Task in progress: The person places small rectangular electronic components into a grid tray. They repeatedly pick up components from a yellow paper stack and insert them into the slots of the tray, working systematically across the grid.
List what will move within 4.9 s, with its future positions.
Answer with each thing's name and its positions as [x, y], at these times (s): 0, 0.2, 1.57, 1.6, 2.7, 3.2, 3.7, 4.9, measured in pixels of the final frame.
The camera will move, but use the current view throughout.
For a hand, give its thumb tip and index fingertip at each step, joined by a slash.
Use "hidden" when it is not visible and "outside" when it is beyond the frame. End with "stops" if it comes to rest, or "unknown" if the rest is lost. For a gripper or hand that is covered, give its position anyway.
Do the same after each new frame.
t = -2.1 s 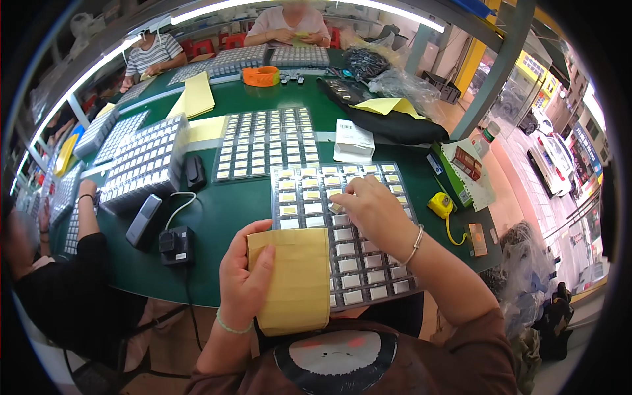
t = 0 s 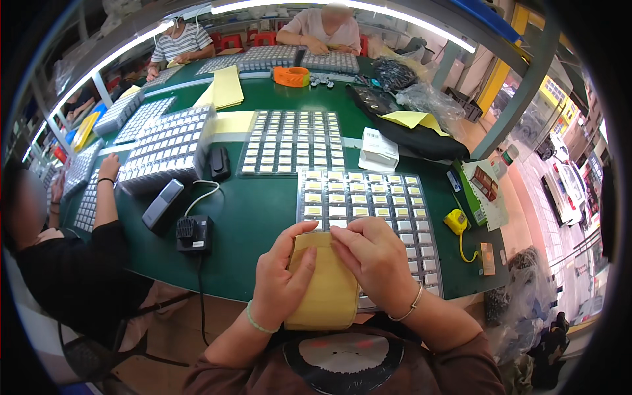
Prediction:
yellow backing paper sheet: [323, 283] [323, 283] [291, 266] [290, 265] [289, 266] [285, 270] [280, 271] [275, 275]
small yellow rectangular sticker: hidden hidden hidden hidden hidden [447, 247] [448, 248] [438, 232]
left hand: [312, 251]/[312, 227] [312, 251]/[312, 227] [262, 227]/[273, 227] [262, 227]/[273, 227] [260, 226]/[267, 233] [258, 229]/[266, 236] [254, 230]/[263, 237] [248, 225]/[259, 237]
right hand: [340, 245]/[337, 228] [339, 246]/[339, 233] [442, 249]/[441, 242] [442, 249]/[441, 243] [456, 247]/[449, 244] [454, 250]/[448, 247] [454, 253]/[448, 250] [448, 234]/[448, 232]

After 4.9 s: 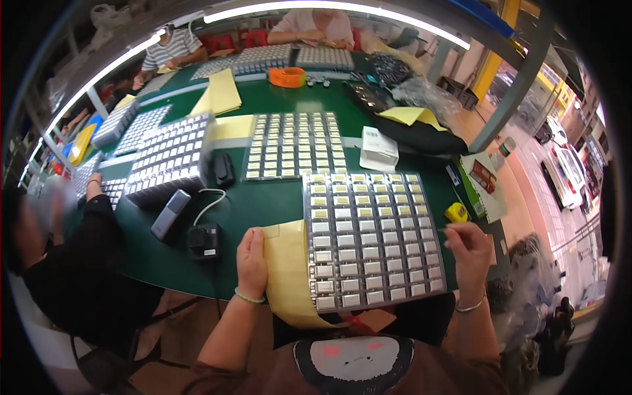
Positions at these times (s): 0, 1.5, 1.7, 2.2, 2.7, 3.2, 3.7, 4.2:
yellow backing paper sheet: [287, 275] [292, 275] [293, 275] [293, 276] [291, 274] [292, 273] [315, 285] [314, 285]
small yellow rectangular sticker: [441, 230] [344, 211] stops
left hand: [260, 228]/[271, 238] [262, 236]/[275, 241] [264, 236]/[276, 241] [263, 236]/[275, 241] [262, 235]/[275, 240] [259, 238]/[271, 237] [296, 255]/[300, 251] [293, 252]/[298, 250]
right hand: [450, 231]/[451, 229] [352, 209]/[355, 213] [351, 209]/[354, 213] [349, 214]/[356, 216] [367, 214]/[360, 202] [368, 219]/[359, 206] [328, 258]/[325, 239] [329, 259]/[325, 247]

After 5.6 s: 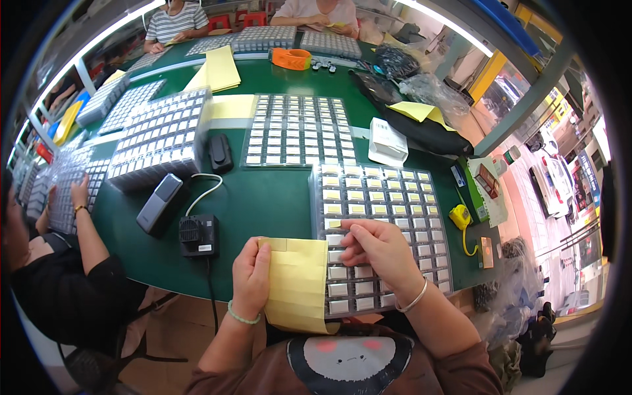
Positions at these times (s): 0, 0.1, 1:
yellow backing paper sheet: [296, 283] [296, 284] [320, 293]
left hand: [266, 245]/[274, 247] [268, 246]/[276, 241] [322, 251]/[325, 225]
right hand: [354, 226]/[341, 225] [353, 227]/[339, 227] [340, 229]/[342, 223]

